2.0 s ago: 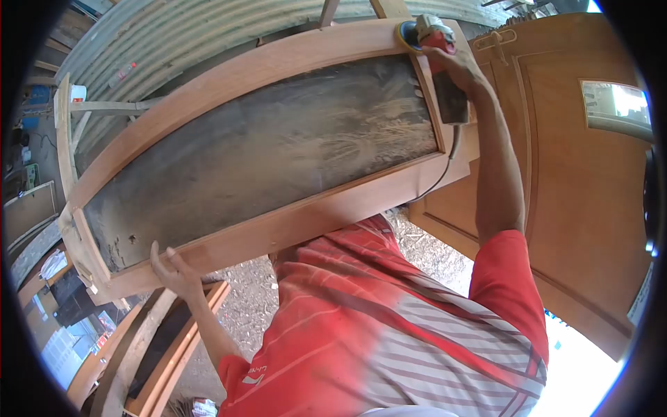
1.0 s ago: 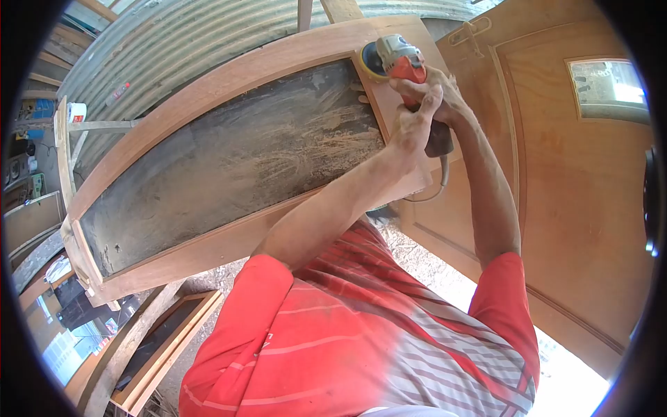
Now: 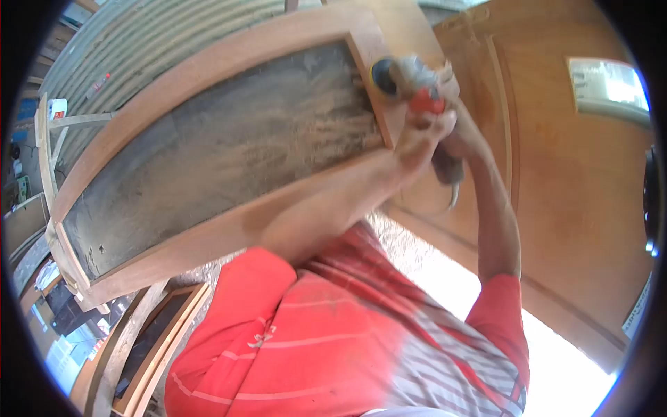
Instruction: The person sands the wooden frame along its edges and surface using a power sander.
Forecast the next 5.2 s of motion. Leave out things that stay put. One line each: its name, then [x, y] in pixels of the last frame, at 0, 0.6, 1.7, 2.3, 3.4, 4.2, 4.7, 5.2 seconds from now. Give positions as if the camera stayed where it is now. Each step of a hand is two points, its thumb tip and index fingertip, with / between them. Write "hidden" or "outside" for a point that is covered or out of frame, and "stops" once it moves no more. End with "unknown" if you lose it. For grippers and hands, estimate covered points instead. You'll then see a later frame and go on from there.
red and black power sander: [425, 104] [439, 150] [423, 98] [423, 169] [408, 133] [391, 55] [409, 158] [399, 60]
left hand: [448, 113]/[446, 107] [459, 177]/[458, 173] [441, 110]/[442, 115] [438, 195]/[436, 186] [419, 151]/[424, 153] [400, 54]/[406, 74] [417, 170]/[421, 172] [410, 59]/[415, 76]
right hand: [418, 116]/[417, 106] [423, 166]/[429, 150] [411, 103]/[412, 98] [408, 173]/[414, 166] [388, 133]/[396, 129] [374, 52]/[384, 62] [395, 146]/[398, 153] [383, 53]/[395, 66]

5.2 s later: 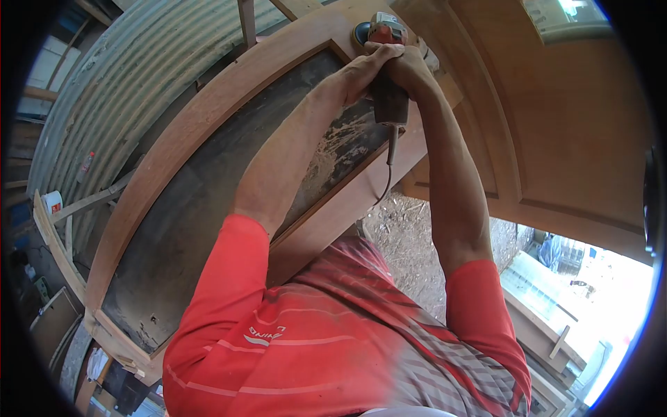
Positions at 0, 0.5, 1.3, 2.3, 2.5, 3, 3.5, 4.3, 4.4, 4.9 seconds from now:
red and black power sander: [387, 52] [426, 141] [394, 72] [420, 87] [429, 100] [442, 115] [453, 137] [438, 92] [457, 128] [407, 60]
left hand: [402, 51]/[405, 63] [442, 159]/[443, 150] [410, 78]/[394, 72] [447, 98]/[445, 101] [454, 109]/[455, 113] [468, 123]/[464, 119] [479, 148]/[468, 134] [463, 102]/[460, 99] [479, 136]/[473, 126] [430, 63]/[432, 66]
right hand: [370, 50]/[381, 58] [413, 138]/[415, 145] [379, 74]/[381, 70] [420, 102]/[412, 83] [428, 114]/[421, 92] [444, 133]/[436, 107] [451, 153]/[445, 125] [441, 110]/[429, 87] [456, 148]/[448, 117] [405, 76]/[396, 60]

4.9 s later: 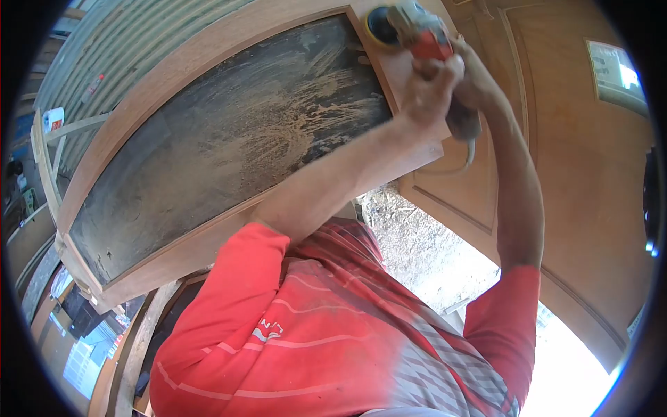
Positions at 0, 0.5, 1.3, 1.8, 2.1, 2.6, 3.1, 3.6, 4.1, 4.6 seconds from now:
red and black power sander: [431, 50] [447, 113] [336, 251] [412, 213] [284, 276] [203, 309] [248, 342] [340, 359] [343, 343] [279, 329]
left hand: [458, 60]/[461, 67] [473, 129]/[471, 153] [346, 278]/[354, 277] [205, 281]/[175, 259] [181, 288]/[152, 275] [105, 328]/[96, 310] [155, 303]/[127, 284] [189, 270]/[183, 265] [207, 288]/[197, 282] [217, 352]/[213, 329]
right hand: [424, 68]/[419, 47] [442, 132]/[437, 101] [319, 264]/[346, 234] [398, 215]/[408, 206] [269, 291]/[298, 270] [195, 319]/[210, 304] [237, 352]/[260, 340] [331, 362]/[342, 351] [342, 349]/[349, 335] [289, 338]/[293, 322]

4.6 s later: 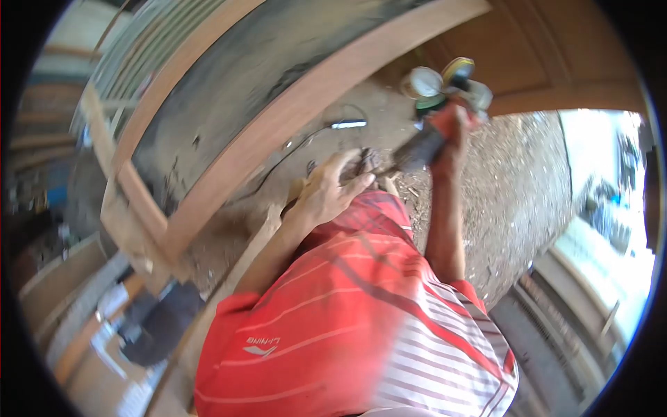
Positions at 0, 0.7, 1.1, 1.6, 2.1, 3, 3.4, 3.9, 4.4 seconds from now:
red and black power sander: [443, 123] [387, 104] [407, 85] [457, 49] [439, 63] [474, 40] [484, 33] [488, 32] [494, 28]
left hand: [374, 179]/[361, 150] [372, 141]/[355, 121] [393, 116]/[374, 100] [456, 69]/[433, 55] [437, 84]/[414, 69] [474, 58]/[455, 42] [486, 47]/[468, 32] [489, 47]/[472, 32] [495, 43]/[476, 29]
right hand: [460, 111]/[453, 105] [401, 95]/[381, 93] [415, 79]/[395, 79] [461, 46]/[443, 47] [447, 58]/[422, 58] [479, 38]/[458, 37] [488, 31]/[471, 27] [493, 29]/[475, 28] [497, 27]/[479, 24]

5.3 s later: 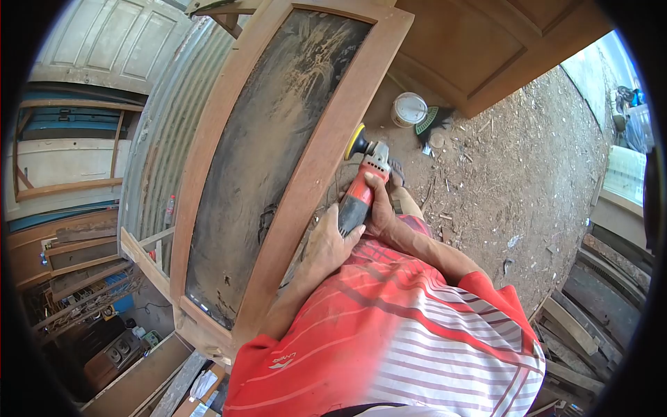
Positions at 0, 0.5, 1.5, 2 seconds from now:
red and black power sander: [363, 186] [403, 101] [322, 262] [325, 252]
left hand: [360, 229]/[333, 204] [403, 141]/[378, 124] [318, 300]/[297, 276] [320, 291]/[301, 265]
right hand: [369, 174]/[352, 181] [409, 91]/[390, 102] [324, 252]/[315, 250] [330, 239]/[321, 236]

